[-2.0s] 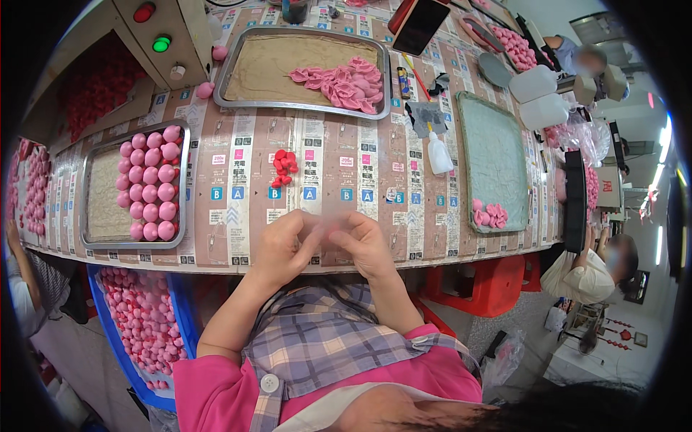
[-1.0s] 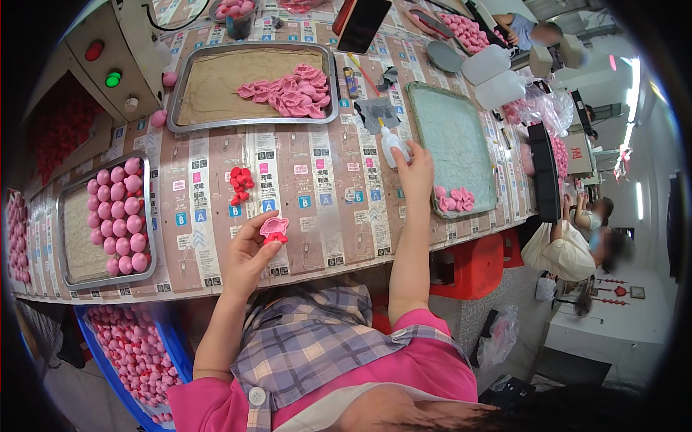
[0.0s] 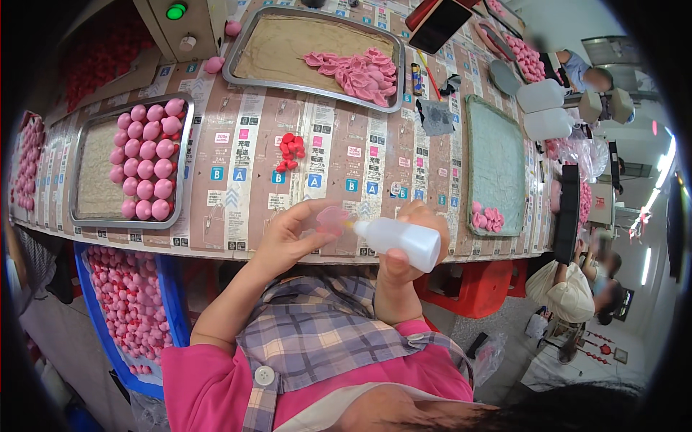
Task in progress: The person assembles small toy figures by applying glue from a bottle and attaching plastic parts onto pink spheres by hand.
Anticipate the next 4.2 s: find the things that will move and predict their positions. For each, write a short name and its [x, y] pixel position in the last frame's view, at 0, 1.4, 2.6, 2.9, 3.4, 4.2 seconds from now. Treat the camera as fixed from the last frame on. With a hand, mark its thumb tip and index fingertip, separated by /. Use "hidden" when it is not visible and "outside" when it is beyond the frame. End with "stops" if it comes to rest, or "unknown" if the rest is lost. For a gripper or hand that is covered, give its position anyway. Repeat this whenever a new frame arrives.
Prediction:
white glue bottle: [400, 241] [405, 232] [407, 236] [405, 234] [397, 244] [443, 146]
pink toy base with red feet: [331, 221] [331, 221] [327, 221] [327, 220] [326, 217] [304, 207]
left hand: [332, 239]/[335, 201] [333, 240]/[335, 202] [333, 239]/[330, 203] [334, 240]/[330, 204] [333, 236]/[329, 201] [310, 224]/[306, 188]
right hand: [387, 253]/[410, 222] [392, 242]/[413, 216] [389, 240]/[412, 219] [383, 238]/[409, 217] [372, 248]/[400, 224] [440, 145]/[451, 141]

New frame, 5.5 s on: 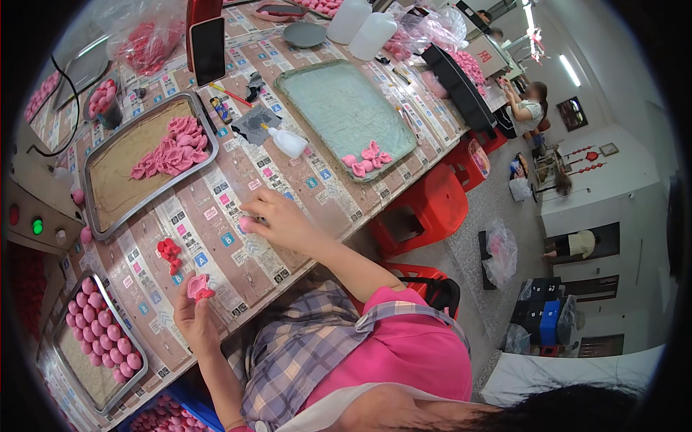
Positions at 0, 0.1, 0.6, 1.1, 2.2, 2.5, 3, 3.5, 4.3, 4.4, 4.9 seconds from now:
pink toy base with red feet: [199, 287] [201, 287] [226, 282] [230, 289] [222, 288] hidden hidden hidden hidden hidden [208, 285]
pink toy sphere: [247, 224] [246, 225] [237, 262] [225, 284] [228, 293] [225, 294] [226, 305] [217, 309] [211, 298] [215, 292] [217, 282]
left hand: [203, 297]/[189, 274] [204, 296]/[189, 272] [232, 291]/[220, 268] [237, 294]/[228, 272] [223, 306]/[220, 281] [225, 305]/[206, 266] [216, 315]/[211, 267] [205, 320]/[198, 268] [200, 304]/[195, 258] [204, 292]/[194, 256] [228, 293]/[201, 273]
right hand: [248, 224]/[247, 211] [250, 229]/[249, 217] [248, 264]/[233, 247] [241, 289]/[221, 271] [232, 312]/[215, 283] [232, 307]/[214, 286] [233, 320]/[216, 298] [230, 328]/[210, 305] [224, 317]/[209, 293] [224, 311]/[214, 287] [221, 292]/[214, 269]

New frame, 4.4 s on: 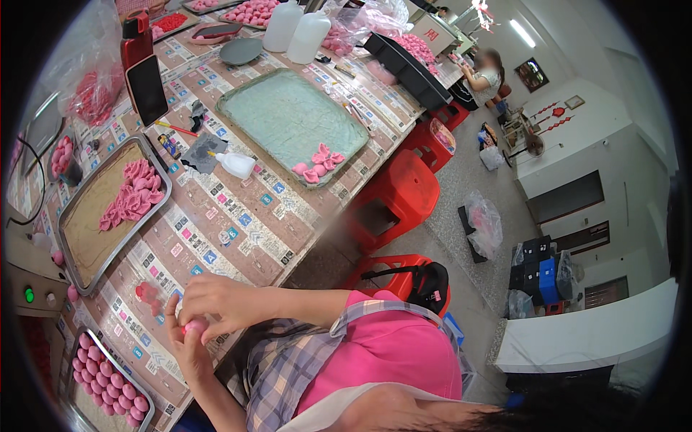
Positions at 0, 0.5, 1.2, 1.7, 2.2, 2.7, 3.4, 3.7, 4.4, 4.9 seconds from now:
pink toy base with red feet: hidden [188, 322] [206, 327] [209, 322] [218, 312] [218, 314] [220, 314] [219, 314] [215, 314] hidden
pink toy sphere: [196, 327] [195, 317] [212, 320] [210, 317] [219, 319] [219, 322] [220, 322] [220, 322] [215, 325] [195, 321]
left hand: [184, 329]/[171, 296] [208, 325]/[180, 311] [223, 325]/[205, 311] [223, 322]/[200, 307] [222, 325]/[205, 307] [220, 326]/[209, 312] [223, 328]/[211, 313] [223, 327]/[211, 312] [223, 327]/[203, 313] [200, 327]/[177, 316]
right hand: [207, 344]/[192, 323] [199, 327]/[189, 306] [215, 325]/[202, 310] [217, 314]/[199, 306] [221, 319]/[202, 306] [218, 326]/[204, 310] [220, 327]/[206, 313] [220, 327]/[207, 312] [216, 325]/[202, 310] [206, 309]/[187, 309]

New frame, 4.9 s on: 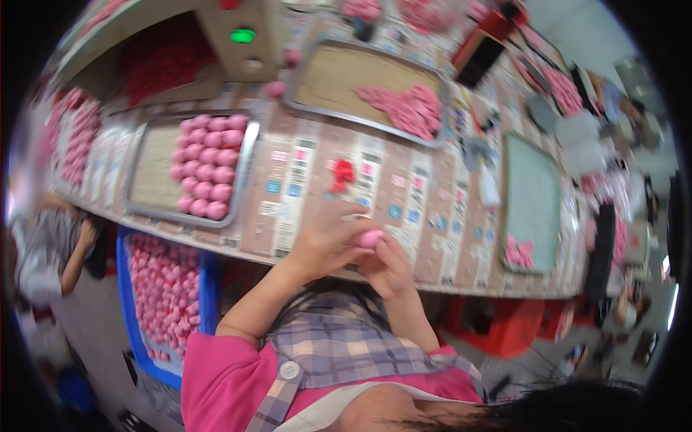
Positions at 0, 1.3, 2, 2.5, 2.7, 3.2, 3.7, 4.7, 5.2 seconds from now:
pink toy sphere: [370, 239] [177, 186] stops
red plastic toy feet: hidden hidden [414, 218] [392, 238] [391, 231] [375, 240] [378, 241] [375, 245] [365, 237]
pink plastic toy base: hidden hidden [378, 147] [368, 238] [364, 232] [362, 236] [371, 241] [366, 248] [372, 237]
left hand: [361, 244]/[363, 218] [295, 136]/[298, 116] [379, 154]/[380, 137] [364, 242]/[367, 229] [358, 235]/[362, 224] [359, 238]/[363, 227] [368, 247]/[372, 233] [364, 253]/[364, 246] [369, 246]/[360, 240]
right hand: [383, 242]/[364, 220] [343, 199]/[345, 190] [410, 222]/[412, 209] [390, 241]/[394, 226] [393, 237]/[390, 219] [377, 243]/[376, 223] [378, 247]/[379, 231] [372, 257]/[379, 241] [381, 237]/[379, 232]

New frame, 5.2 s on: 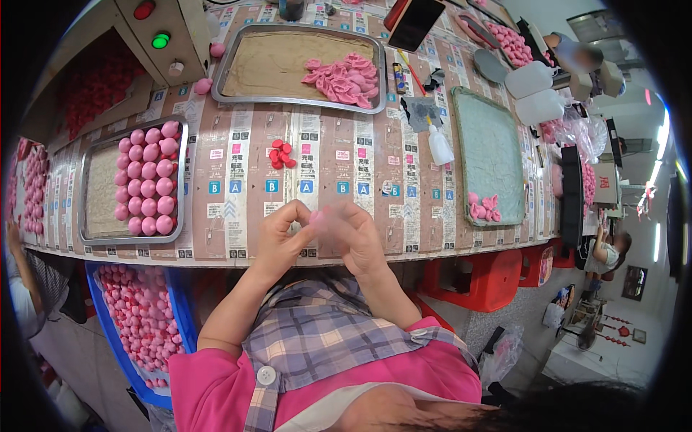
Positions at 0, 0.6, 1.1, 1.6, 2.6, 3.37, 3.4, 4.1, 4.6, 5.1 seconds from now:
white glue bottle: [440, 146] [440, 146] [436, 144] [452, 197] [372, 239] [376, 238] [374, 238] [377, 239] [385, 230] [401, 233]
red plastic toy feet: [313, 220] [301, 212] [304, 219] [314, 221] [320, 232] stops
pink plastic toy base: [320, 219] [303, 202] [307, 206] [317, 210] [325, 222] stops
left hand: [320, 229]/[310, 225] [303, 213]/[303, 189] [306, 221]/[305, 190] [317, 229]/[318, 198] [329, 240]/[328, 207] [327, 240]/[326, 206] [326, 240]/[326, 206] [326, 240]/[326, 206] [328, 240]/[325, 206] [322, 238]/[317, 205]
right hand: [329, 218]/[327, 212] [337, 214]/[343, 192] [429, 149]/[443, 153] [456, 202]/[466, 179] [343, 247]/[373, 218] [353, 248]/[380, 220] [351, 248]/[379, 219] [357, 247]/[383, 218] [367, 240]/[393, 212] [386, 244]/[405, 218]

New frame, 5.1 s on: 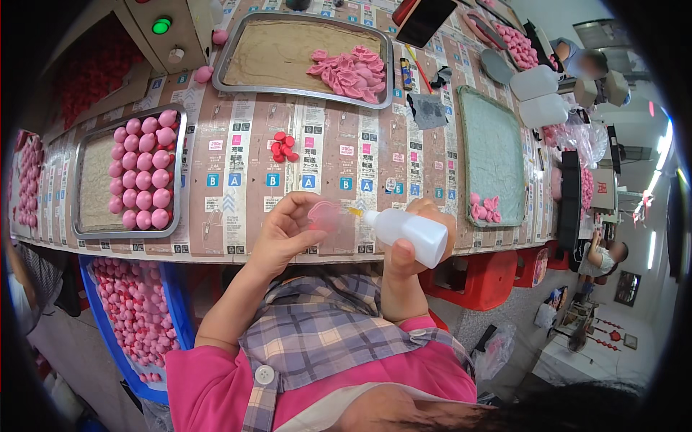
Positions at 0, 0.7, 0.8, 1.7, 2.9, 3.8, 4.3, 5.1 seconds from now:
white glue bottle: [410, 233] [400, 231] [397, 233] [439, 144] stops
red plastic toy feet: [320, 227] [318, 224] [318, 225] [305, 214] [302, 214] [296, 217] [302, 223] [294, 218]
pink plastic toy base: [324, 215] [323, 211] [323, 212] [305, 202] [301, 200] [300, 204] [306, 215] [301, 215]
pink toy sphere: hidden hidden hidden hidden [333, 203] [332, 198] [316, 213] [310, 215]
left hand: [325, 234]/[321, 200] [323, 230]/[319, 199] [323, 231]/[318, 199] [308, 222]/[303, 190] [303, 220]/[297, 187] [299, 222]/[298, 189] [310, 230]/[311, 199] [309, 230]/[311, 200]
right hand: [395, 244]/[414, 218] [379, 240]/[404, 210] [375, 242]/[403, 213] [438, 143]/[447, 138] [337, 206]/[341, 197] [336, 208]/[345, 189] [322, 228]/[327, 202] [318, 229]/[326, 202]

